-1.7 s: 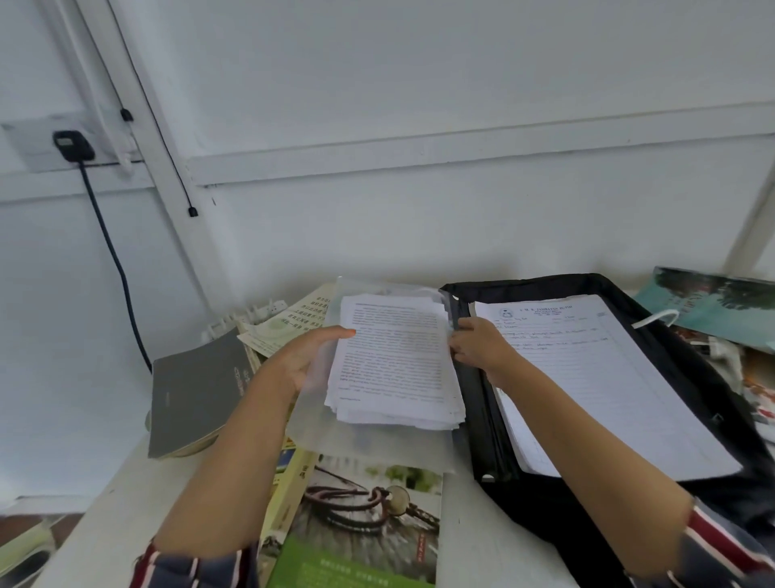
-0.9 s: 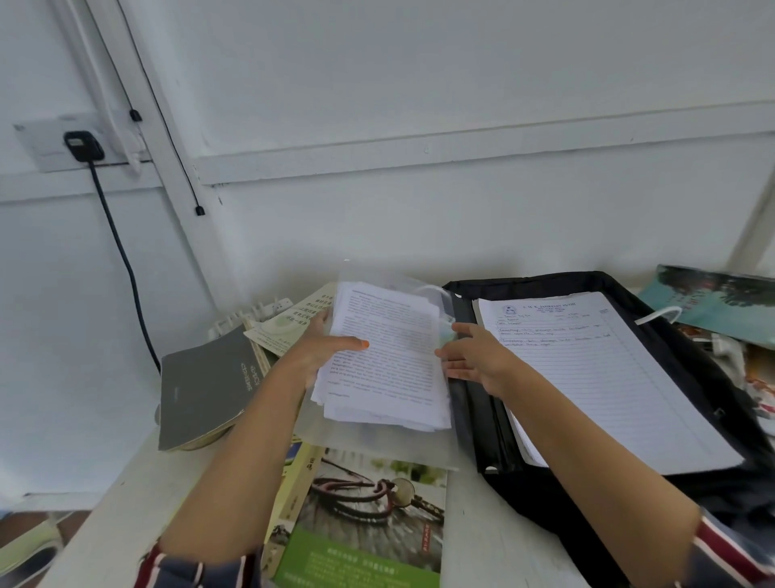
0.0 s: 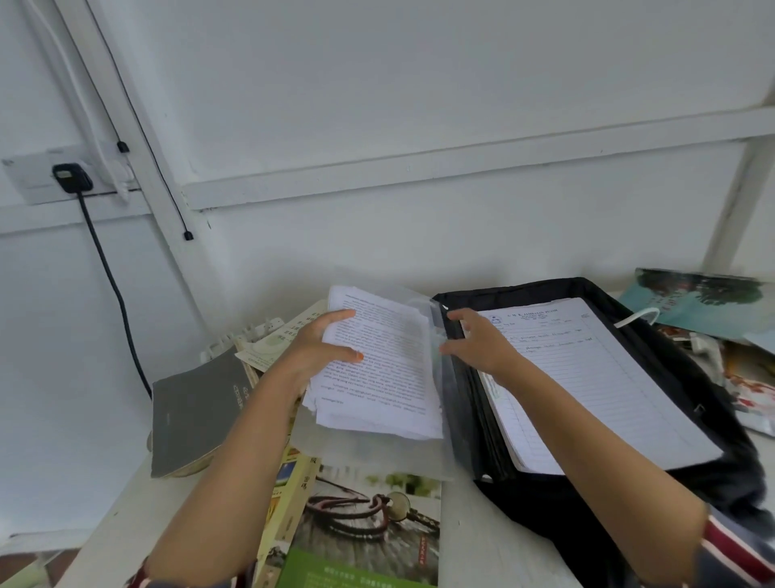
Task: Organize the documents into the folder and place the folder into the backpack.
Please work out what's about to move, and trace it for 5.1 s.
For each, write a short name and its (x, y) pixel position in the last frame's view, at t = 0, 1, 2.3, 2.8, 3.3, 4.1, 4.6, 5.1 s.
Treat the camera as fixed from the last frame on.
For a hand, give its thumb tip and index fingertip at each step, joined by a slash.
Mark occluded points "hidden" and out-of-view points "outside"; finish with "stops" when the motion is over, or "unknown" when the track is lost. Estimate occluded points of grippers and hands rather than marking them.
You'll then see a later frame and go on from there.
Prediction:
clear-covered document folder: (478, 386) (580, 389) (597, 370) (643, 384) (723, 391) outside outside outside
black backpack: (666, 475) (666, 475) (666, 475) (666, 475) (566, 424) (606, 428) (619, 426) (635, 430)
left hand: (366, 358)/(360, 311) (530, 333)/(505, 315) (529, 346)/(525, 301) (506, 346)/(500, 328) (554, 466)/(564, 451) (526, 405)/(550, 424) (614, 505)/(606, 495) (552, 396)/(559, 398)
right hand: (437, 346)/(445, 314) (617, 371)/(644, 361) (663, 354)/(642, 308) (725, 378)/(703, 323) outside outside outside outside

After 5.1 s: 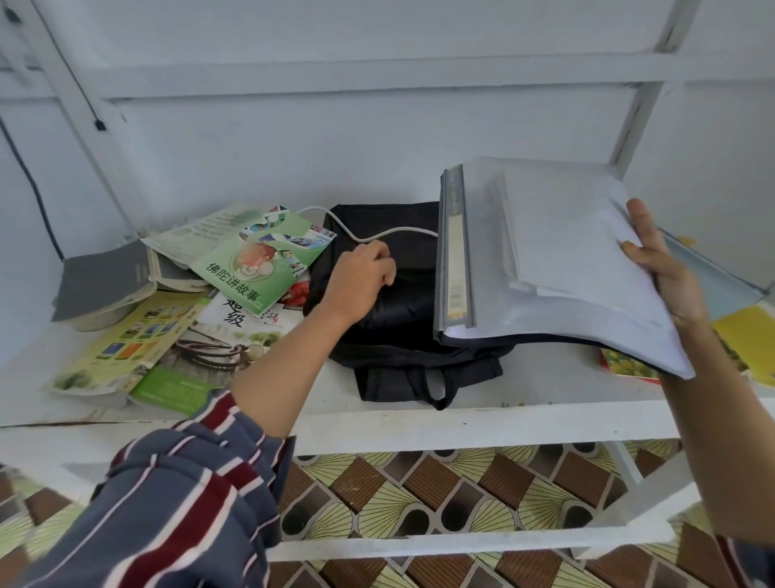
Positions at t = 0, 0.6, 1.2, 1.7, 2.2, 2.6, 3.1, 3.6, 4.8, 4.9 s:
clear-covered document folder: (551, 257) (544, 276) (551, 282) (512, 276) (502, 285) (507, 289) (508, 293) (499, 294) (413, 345) (412, 349)
black backpack: (406, 291) (401, 289) (404, 296) (401, 300) (390, 298) (396, 297) (397, 295) (394, 297) (419, 253) (416, 253)
left hand: (379, 277)/(384, 280) (382, 331)/(402, 328) (371, 279)/(386, 268) (373, 305)/(390, 289) (367, 267)/(387, 265) (371, 313)/(389, 276) (362, 294)/(391, 280) (366, 289)/(388, 284) (382, 260)/(381, 247) (380, 264)/(378, 251)
right hand: (620, 245)/(626, 202) (606, 260)/(608, 217) (624, 274)/(626, 226) (587, 271)/(587, 226) (579, 276)/(578, 231) (583, 276)/(583, 231) (587, 281)/(588, 234) (579, 282)/(581, 235) (466, 328)/(457, 295) (467, 331)/(452, 298)

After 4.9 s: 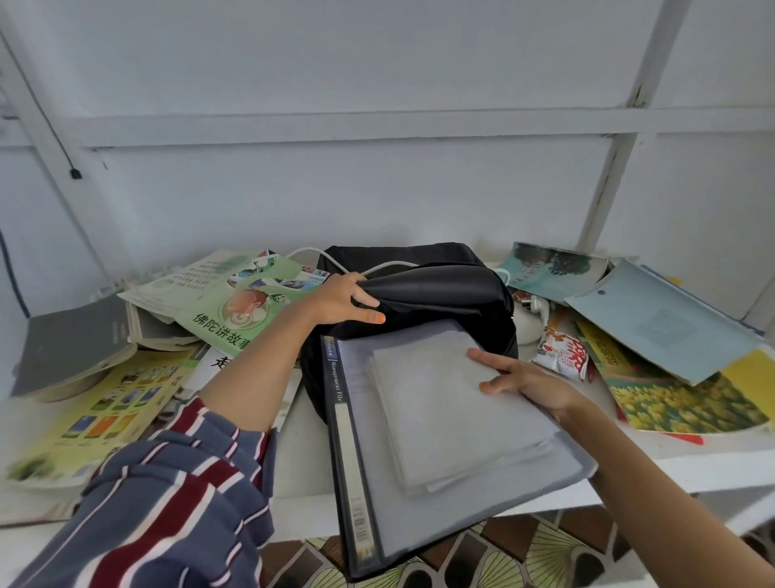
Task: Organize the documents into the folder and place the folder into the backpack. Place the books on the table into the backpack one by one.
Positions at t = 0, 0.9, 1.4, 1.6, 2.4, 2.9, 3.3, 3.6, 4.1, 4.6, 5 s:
clear-covered document folder: (442, 434) (425, 380) (415, 371) (410, 362) (402, 347) (402, 354) (387, 361) stops
black backpack: (418, 303) (412, 304) (414, 300) (412, 302) (417, 310) (416, 325) (414, 328) stops
green cartoon-cover book: (240, 302) (240, 302) (240, 302) (240, 302) (240, 302) (240, 302) (240, 302) (240, 302) (237, 305) (247, 309) (229, 273)
left hand: (382, 317)/(379, 302) (384, 318)/(382, 303) (385, 320)/(382, 305) (385, 321)/(381, 305) (382, 323)/(381, 305) (382, 340)/(381, 321) (383, 324)/(380, 329) (268, 289)/(270, 283) (184, 306)/(172, 291) (197, 324)/(182, 287) (171, 287)/(164, 247)
right hand: (480, 390)/(460, 352) (460, 359)/(463, 315) (429, 445)/(390, 402) (420, 425)/(387, 389) (432, 389)/(405, 356) (428, 374)/(409, 341) (431, 374)/(412, 349) (372, 308)/(351, 281) (260, 270)/(251, 246) (261, 270)/(256, 242) (256, 219)/(255, 189)

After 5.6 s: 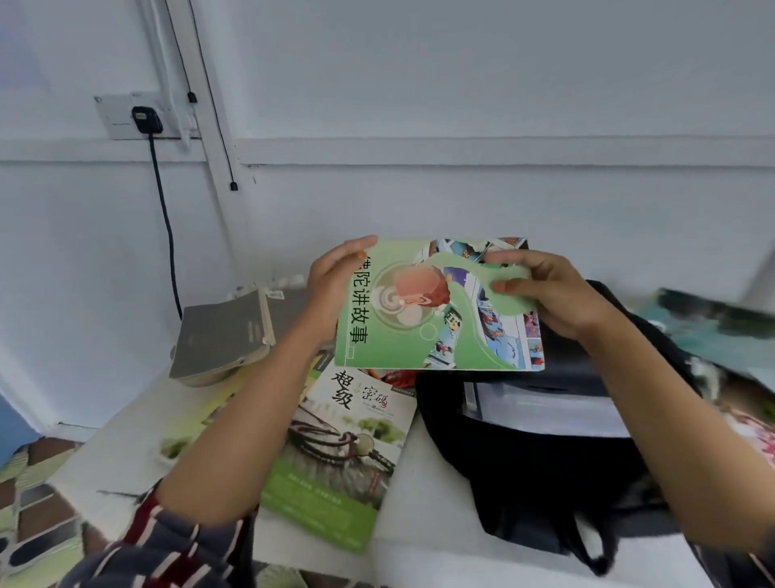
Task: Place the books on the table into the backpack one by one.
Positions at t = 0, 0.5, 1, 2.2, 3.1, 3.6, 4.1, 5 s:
black backpack: (551, 443) (551, 443) (562, 375) (532, 378) (528, 378) (521, 382) (481, 351) (481, 351)
green cartoon-cover book: (438, 303) (623, 469) (664, 492) (621, 408) (586, 380) (612, 389) stops
left hand: (363, 261)/(376, 238) (489, 357)/(508, 354) (501, 370)/(531, 363) (523, 344)/(537, 331) (526, 358)/(536, 338) (537, 386)/(533, 390) outside outside
right hand: (493, 291)/(484, 264) (668, 457)/(647, 416) (712, 475)/(676, 423) (619, 458)/(596, 418) (589, 399)/(574, 381) (619, 431)/(604, 400) outside outside

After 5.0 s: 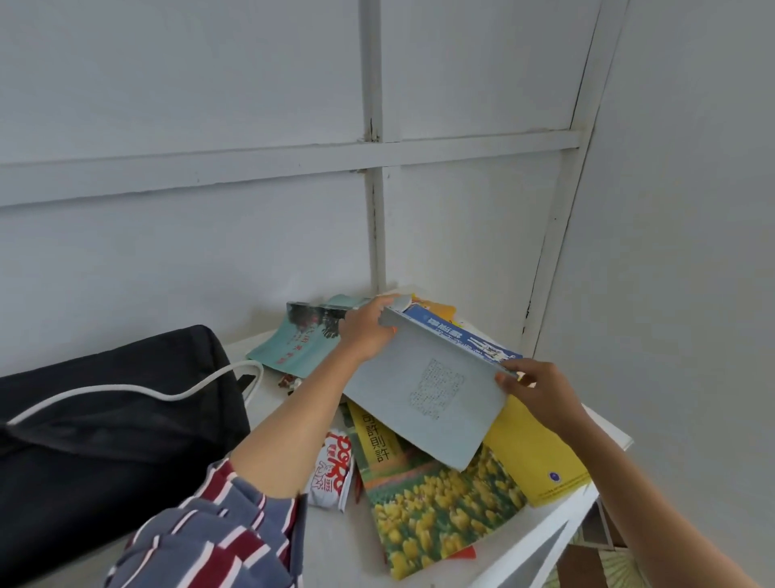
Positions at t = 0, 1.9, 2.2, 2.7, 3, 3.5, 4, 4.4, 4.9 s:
black backpack: (109, 443) (142, 467) (130, 484) (105, 500) (90, 507) (91, 517) (86, 521) (58, 502) (58, 502)
pale blue book: (430, 382) outside outside (127, 538) (114, 556) (127, 502) (116, 506) hidden hidden
left hand: (394, 327)/(393, 300) outside/(54, 562) outside/(30, 492) outside/(8, 481) outside/(10, 485) outside/(12, 491) outside/(12, 527) (77, 429)/(96, 439) (288, 327)/(305, 309)
right hand: (499, 374)/(497, 365) (286, 567)/(295, 495) (260, 573)/(246, 544) outside/(154, 517) outside/(101, 584) (126, 533)/(110, 524) (126, 527)/(116, 508) (289, 454)/(279, 425) (353, 317)/(365, 295)

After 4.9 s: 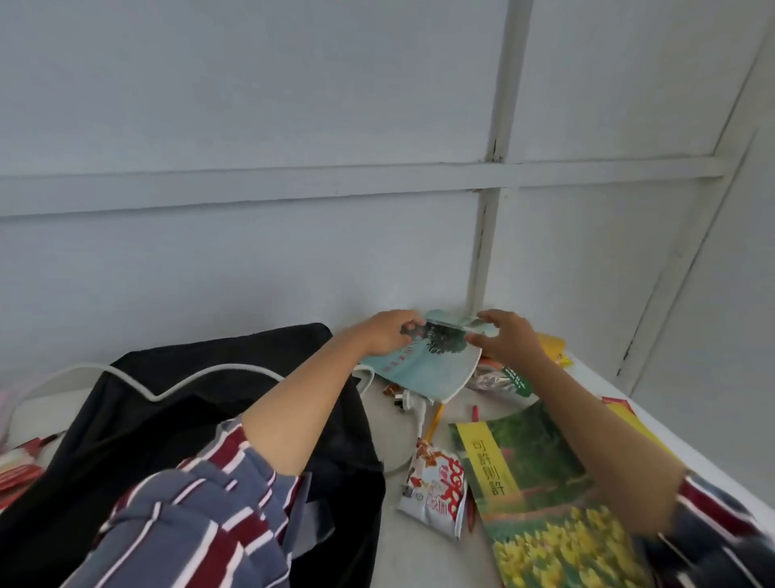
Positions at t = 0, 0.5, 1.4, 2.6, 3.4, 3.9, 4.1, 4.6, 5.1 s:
black backpack: (212, 424) (212, 424) (212, 424) (226, 483) (210, 499) (209, 495) (220, 503) stops
teal book with tree cover: (430, 358) (433, 351) (452, 261) outside (282, 483) (268, 493) (264, 478) (259, 464) (253, 486)
left hand: (404, 338)/(419, 323) (411, 333)/(413, 297) (405, 262)/(371, 199) (167, 563)/(227, 516) (183, 491)/(212, 433) (183, 492)/(212, 432) (183, 495)/(212, 434) (176, 502)/(206, 439) (177, 547)/(210, 499)
right hand: (467, 337)/(478, 316) (470, 315)/(474, 324) (542, 197)/(555, 198) outside/(384, 534) (278, 542)/(325, 465) (274, 576)/(268, 509) (259, 542)/(263, 484) (254, 505)/(258, 467) (273, 513)/(276, 476)

